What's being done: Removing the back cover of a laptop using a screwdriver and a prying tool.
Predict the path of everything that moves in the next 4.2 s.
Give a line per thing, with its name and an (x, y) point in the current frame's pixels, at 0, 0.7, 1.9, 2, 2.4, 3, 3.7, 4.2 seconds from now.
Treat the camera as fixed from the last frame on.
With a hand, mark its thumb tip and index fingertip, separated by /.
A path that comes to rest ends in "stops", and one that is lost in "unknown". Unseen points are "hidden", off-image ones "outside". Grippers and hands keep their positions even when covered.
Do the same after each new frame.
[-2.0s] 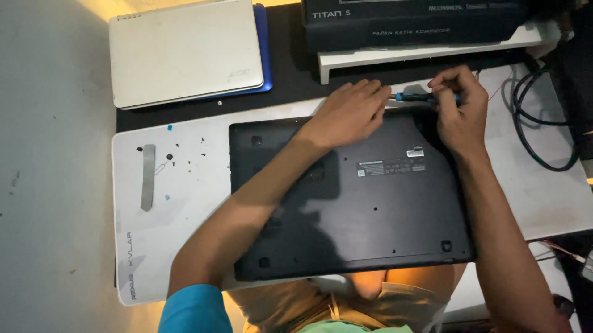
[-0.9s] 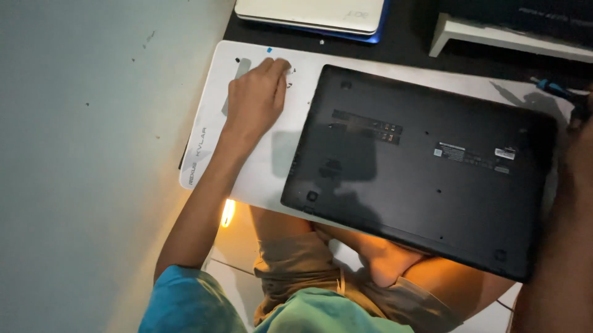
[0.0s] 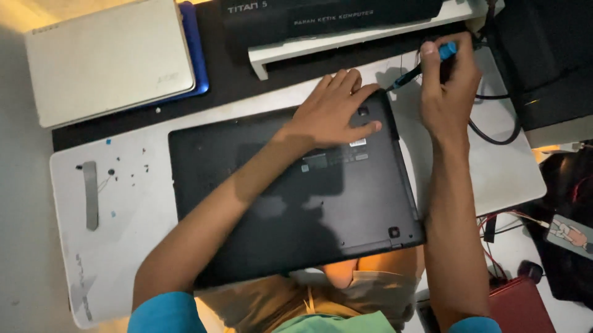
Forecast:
blue and black screwdriver: (422, 67) (398, 82) (400, 73) (392, 84) (381, 81) (385, 76) hidden hidden
left hand: (377, 124)/(375, 83) (375, 125)/(370, 86) (378, 130)/(372, 90) (377, 130)/(370, 90) (370, 122)/(363, 90) (369, 125)/(365, 92) stops
right hand: (426, 48)/(430, 53) (411, 75)/(421, 70) (400, 79)/(403, 56) (385, 67)/(406, 57) (376, 58)/(392, 55) (373, 82)/(379, 57) (386, 70)/(404, 48) (392, 73)/(389, 56)

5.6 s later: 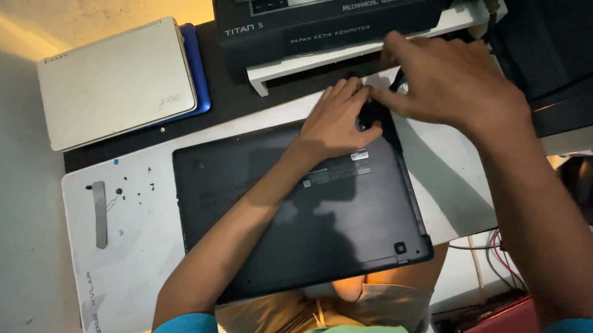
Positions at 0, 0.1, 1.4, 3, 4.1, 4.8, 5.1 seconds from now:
blue and black screwdriver: (398, 80) (394, 85) (396, 89) (429, 103) (399, 123) (408, 132) (406, 150)
left hand: (377, 127)/(366, 95) (376, 126)/(371, 100) (376, 125)/(374, 99) (373, 148)/(383, 131) (274, 150)/(281, 142) (319, 206)/(317, 151) (293, 179)/(267, 136)
right hand: (381, 90)/(401, 55) (396, 78)/(401, 57) (392, 70)/(412, 56) (454, 88)/(449, 93) (397, 129)/(408, 114) (404, 128)/(416, 119) unknown

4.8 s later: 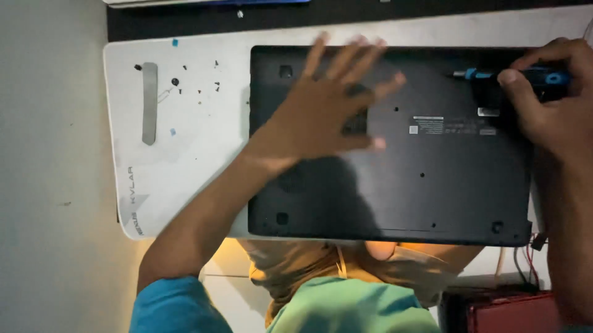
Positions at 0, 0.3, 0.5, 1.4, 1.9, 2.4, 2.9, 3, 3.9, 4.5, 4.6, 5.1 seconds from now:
blue and black screwdriver: (510, 77) (502, 99) (498, 110) (473, 181) hidden hidden hidden hidden hidden hidden hidden hidden
black laptop back cover: (391, 144) (391, 144) (401, 161) (385, 116) stops
black laptop body: (391, 144) (391, 144) (401, 161) (385, 116) stops
left hand: (378, 142)/(397, 74) (354, 103)/(335, 40) (340, 101)/(323, 57) (397, 225)/(432, 169) (410, 203)/(426, 165) (416, 208)/(436, 156) (430, 198)/(430, 162) (431, 191)/(432, 162) (428, 172)/(427, 155) (409, 159)/(421, 151) (410, 159)/(419, 151) (415, 164)/(422, 164)

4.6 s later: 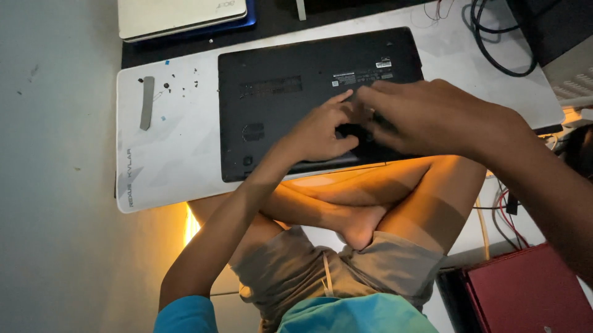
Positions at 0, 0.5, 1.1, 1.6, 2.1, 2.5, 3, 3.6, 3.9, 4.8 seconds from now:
blue and black screwdriver: hidden hidden (383, 125) (384, 128) (382, 126) (380, 122) (380, 120) (400, 108) (480, 41) (449, 107)
black laptop back cover: (323, 103) (323, 103) (323, 103) (323, 103) (323, 103) (323, 103) (323, 103) (323, 103) (335, 108) (337, 119)
black laptop body: (323, 103) (323, 103) (323, 103) (323, 103) (323, 103) (323, 103) (323, 103) (323, 103) (335, 108) (333, 109)
left hand: (352, 138)/(360, 132) (354, 138)/(361, 138) (354, 141)/(367, 136) (353, 142)/(365, 139) (354, 147)/(364, 141) (355, 145)/(360, 140) (354, 137)/(360, 139) (345, 126)/(350, 107) (311, 75)/(300, 43) (318, 57)/(295, 41)
right hand: (378, 128)/(375, 111) (368, 124)/(384, 111) (376, 130)/(387, 115) (389, 138)/(383, 117) (386, 137)/(385, 118) (376, 134)/(383, 113) (377, 135)/(385, 109) (407, 106)/(406, 93) (493, 52)/(491, 31) (400, 49)/(409, 36)

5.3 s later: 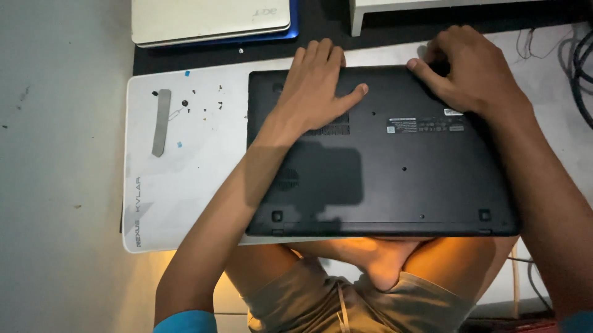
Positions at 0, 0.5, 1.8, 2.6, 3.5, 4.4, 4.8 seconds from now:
left hand: (363, 86)/(338, 64) (373, 80)/(345, 45) (377, 70)/(346, 49) (362, 61)/(347, 52) (290, 65)/(279, 64) (282, 59)/(264, 56) (279, 67)/(261, 74)
right hand: (415, 64)/(436, 62) (421, 71)/(448, 56) (412, 77)/(445, 60) (386, 95)/(417, 55) (380, 87)/(419, 55) (395, 78)/(430, 57) (423, 91)/(456, 63)

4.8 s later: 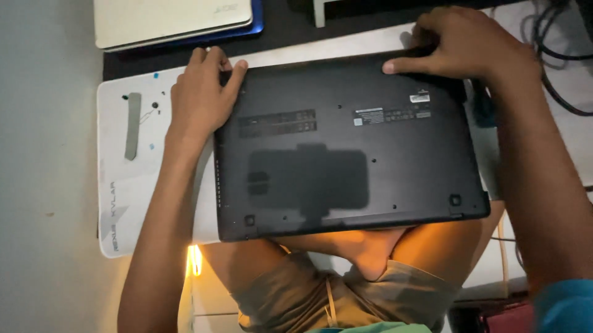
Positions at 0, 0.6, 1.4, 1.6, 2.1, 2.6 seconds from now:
black laptop back cover: (347, 148) (349, 138) (355, 129) (357, 166) (377, 168) (226, 64)
left hand: (240, 63)/(224, 72) (236, 60)/(220, 66) (221, 137)/(235, 118) (226, 139)/(244, 115) (234, 132)/(254, 110) (59, 118)/(102, 105)
right hand: (390, 75)/(421, 43) (381, 46)/(415, 50) (447, 33)/(459, 30) (538, 88)/(523, 65) (525, 206)/(512, 184) (353, 53)/(346, 40)

